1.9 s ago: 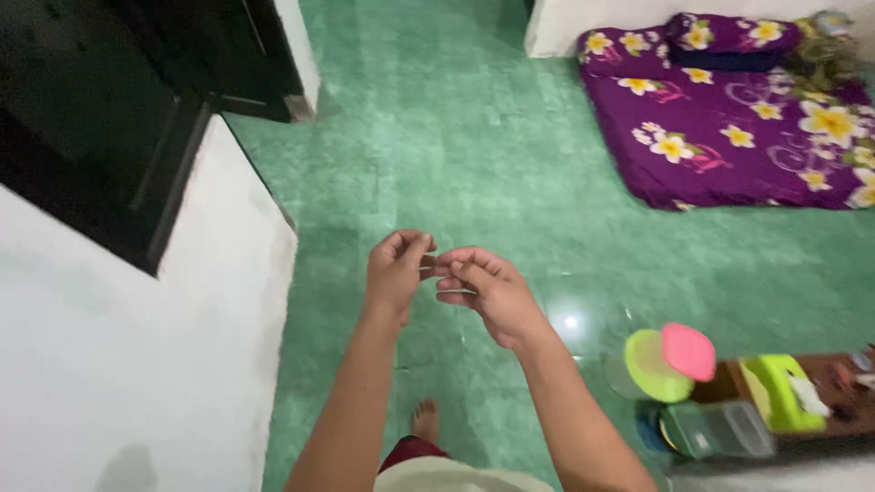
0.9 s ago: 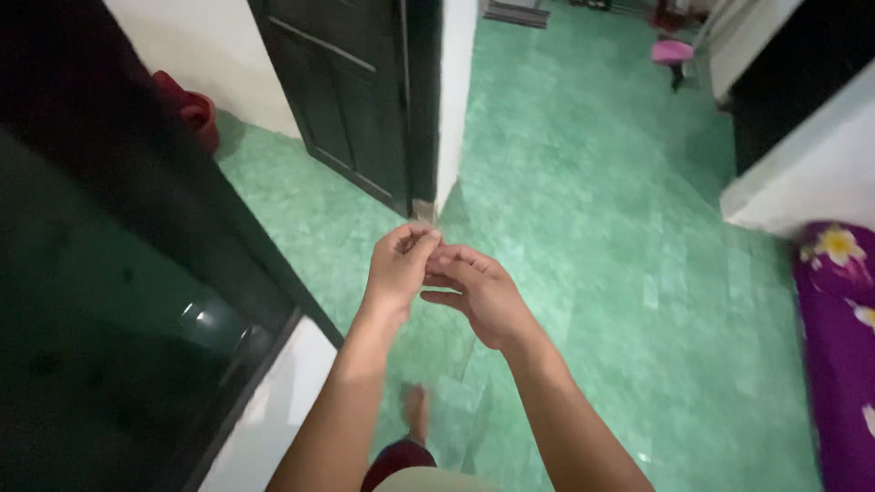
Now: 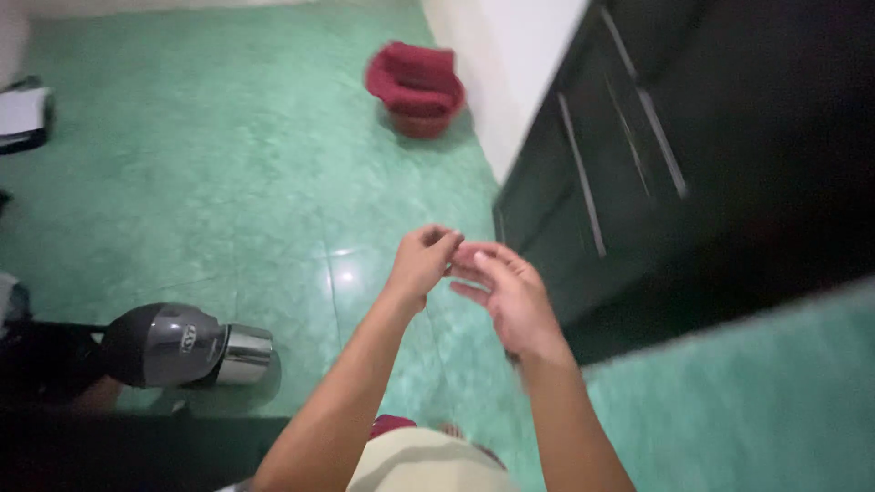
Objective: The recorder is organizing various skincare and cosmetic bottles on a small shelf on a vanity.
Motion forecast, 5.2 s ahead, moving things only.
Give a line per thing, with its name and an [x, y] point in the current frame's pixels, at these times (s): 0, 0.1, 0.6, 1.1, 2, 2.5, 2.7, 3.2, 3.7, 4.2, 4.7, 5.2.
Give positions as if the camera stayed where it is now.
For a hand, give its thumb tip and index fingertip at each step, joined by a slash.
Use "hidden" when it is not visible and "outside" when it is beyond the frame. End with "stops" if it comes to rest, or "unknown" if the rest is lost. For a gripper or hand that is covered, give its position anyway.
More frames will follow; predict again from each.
left hand: [459, 231]/[464, 235] [423, 230]/[429, 234] [279, 202]/[290, 206] [6, 196]/[28, 201] outside outside outside outside outside outside outside outside
right hand: [482, 257]/[465, 251] [448, 249]/[428, 245] [291, 224]/[274, 224] [14, 196]/outside outside outside outside outside outside outside outside outside

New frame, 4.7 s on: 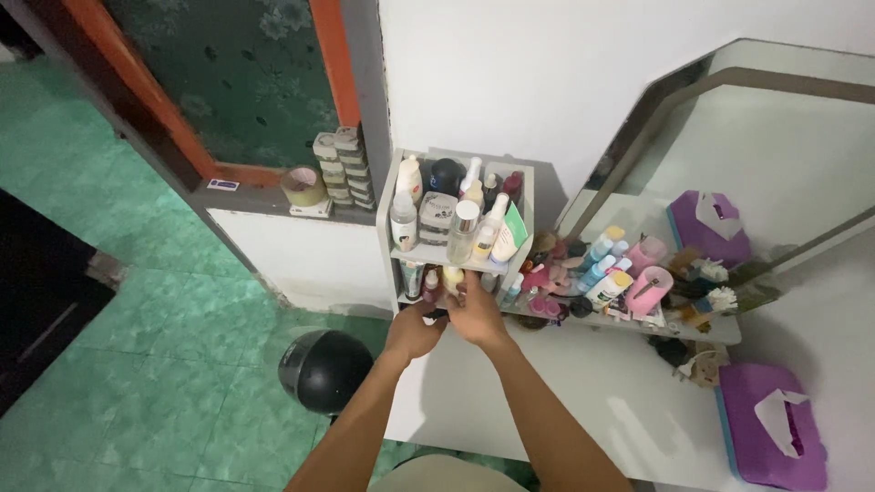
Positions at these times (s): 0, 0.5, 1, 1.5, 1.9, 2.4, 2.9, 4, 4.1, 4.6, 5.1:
left hand: [445, 320]/[437, 308] [430, 291]/[418, 261] [427, 289]/[407, 265] [405, 297]/[393, 277] [413, 288]/[414, 276] [410, 293]/[414, 265] [404, 286]/[413, 263] [497, 295]/[492, 275] [495, 291]/[494, 275] [490, 291]/[487, 272] [486, 293]/[484, 275]
right hand: [447, 297]/[461, 264] [458, 332]/[467, 304] [462, 337]/[470, 311] [457, 343]/[465, 318] [449, 351]/[455, 329] [459, 355]/[464, 336] [468, 355]/[473, 336] [498, 353]/[506, 329] stops

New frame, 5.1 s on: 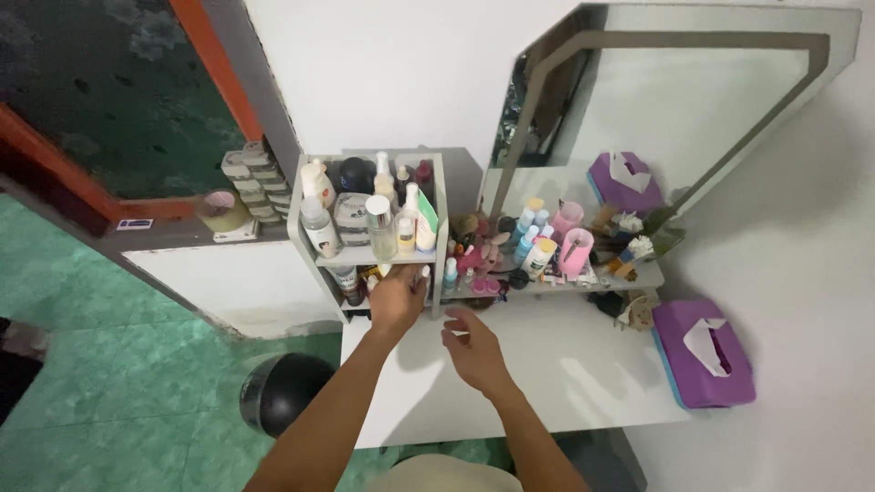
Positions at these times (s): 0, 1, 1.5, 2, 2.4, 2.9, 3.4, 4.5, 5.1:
green and cream tube: [427, 223] [427, 345] [429, 352] [436, 352] stops
clear bottle with silver cap: [381, 228] [380, 220] [385, 319] [398, 352] [399, 353] [393, 358] stops
slim spray bottle with yellow label: [407, 223] [407, 223] [407, 223] [407, 223] [407, 223] [402, 234] [405, 375] [428, 373] [422, 371]
clear bottle with white label: [320, 230] [320, 230] [320, 230] [320, 230] [320, 230] [320, 230] [321, 216] [362, 336] [362, 334]
left hand: [423, 280]/[419, 264] [394, 217]/[376, 195] [395, 316]/[386, 297] [405, 354]/[399, 340] [403, 359]/[399, 340] [370, 288]/[364, 282] [330, 213]/[311, 189] [373, 345]/[368, 326] [373, 347]/[373, 330]
right hand: [444, 335]/[448, 312] [435, 331]/[438, 328] [438, 346]/[437, 343] [443, 348]/[444, 337] [405, 238]/[419, 221] [389, 240]/[411, 229] [403, 387]/[406, 364] [428, 378]/[429, 359] [313, 207]/[321, 157]

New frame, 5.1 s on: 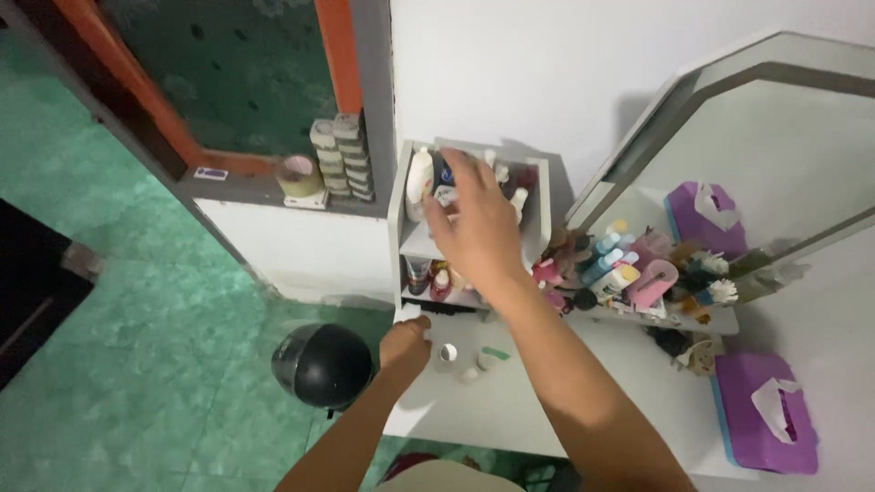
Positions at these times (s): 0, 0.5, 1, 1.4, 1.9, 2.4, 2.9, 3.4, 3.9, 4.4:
white lotion bottle: [420, 184] [414, 184] [423, 176] [553, 277] [548, 345] [540, 346] [529, 342] stops
square clear container with printed lid: [444, 200] [444, 205] [444, 211] [444, 215] [443, 213] [437, 212] [493, 308] [541, 388] [530, 370] [526, 370]
left hand: [428, 342]/[428, 324] [431, 306]/[423, 295] [418, 218]/[402, 195] [456, 223]/[439, 193] [472, 235]/[439, 193] [464, 230]/[435, 193] [514, 323]/[493, 278] [549, 410]/[547, 367] [537, 391]/[532, 353] [537, 391]/[528, 353]
right hand: [429, 201]/[446, 151] [408, 176]/[419, 154] [421, 165]/[435, 140] [583, 262]/[600, 246] [543, 347]/[561, 337] [544, 344]/[562, 333] [641, 344]/[650, 346] [682, 342]/[690, 355] [674, 337]/[688, 341] [666, 342]/[678, 349]

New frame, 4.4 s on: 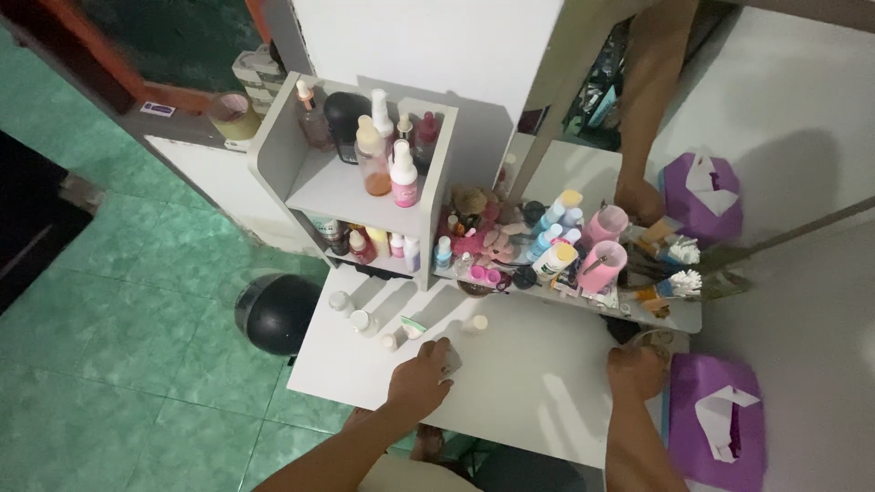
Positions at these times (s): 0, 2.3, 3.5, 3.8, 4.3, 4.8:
square clear container with printed lid: [446, 359] [430, 369] stops
amber bottle with beige cap: [373, 160] [373, 160] [321, 156] [336, 260] [337, 296] [413, 325]
left hand: [446, 384]/[446, 343] [355, 168]/[347, 123] [325, 159]/[285, 110] [322, 246]/[303, 178] [315, 270]/[317, 208] [313, 155]/[301, 96]
right hand: [619, 348]/[632, 357] [667, 376]/[678, 379] unknown

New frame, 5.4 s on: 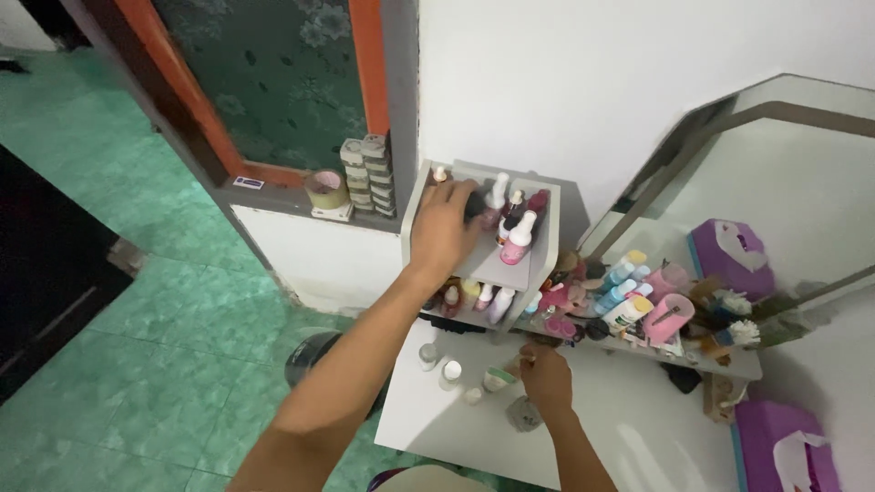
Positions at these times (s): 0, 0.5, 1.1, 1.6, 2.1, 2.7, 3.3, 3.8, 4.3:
black bottle with round cap: [472, 202] [456, 385] [474, 410] [471, 409] [469, 409] [458, 406] stops
pink spray bottle with white top: [517, 239] [517, 239] [511, 247] [548, 404] [560, 421] stops
small white bottle with black nozzle: [509, 223] [509, 223] [509, 223] [509, 223] [509, 223] [509, 223] [505, 224] [492, 231] [472, 221]
left hand: [479, 222]/[473, 184] [465, 401]/[466, 368] [466, 420]/[479, 401] [459, 413]/[466, 406] [462, 420]/[467, 396] [503, 207]/[490, 163] [514, 227]/[506, 206] [507, 231]/[496, 218] [474, 215]/[461, 203]
right hand: [524, 361]/[521, 349] [537, 315]/[544, 306] [515, 234]/[527, 221] [555, 400]/[558, 385] [565, 421]/[570, 410] [555, 417]/[568, 395] [570, 412]/[584, 396] [564, 417]/[576, 403] [556, 410]/[565, 398]

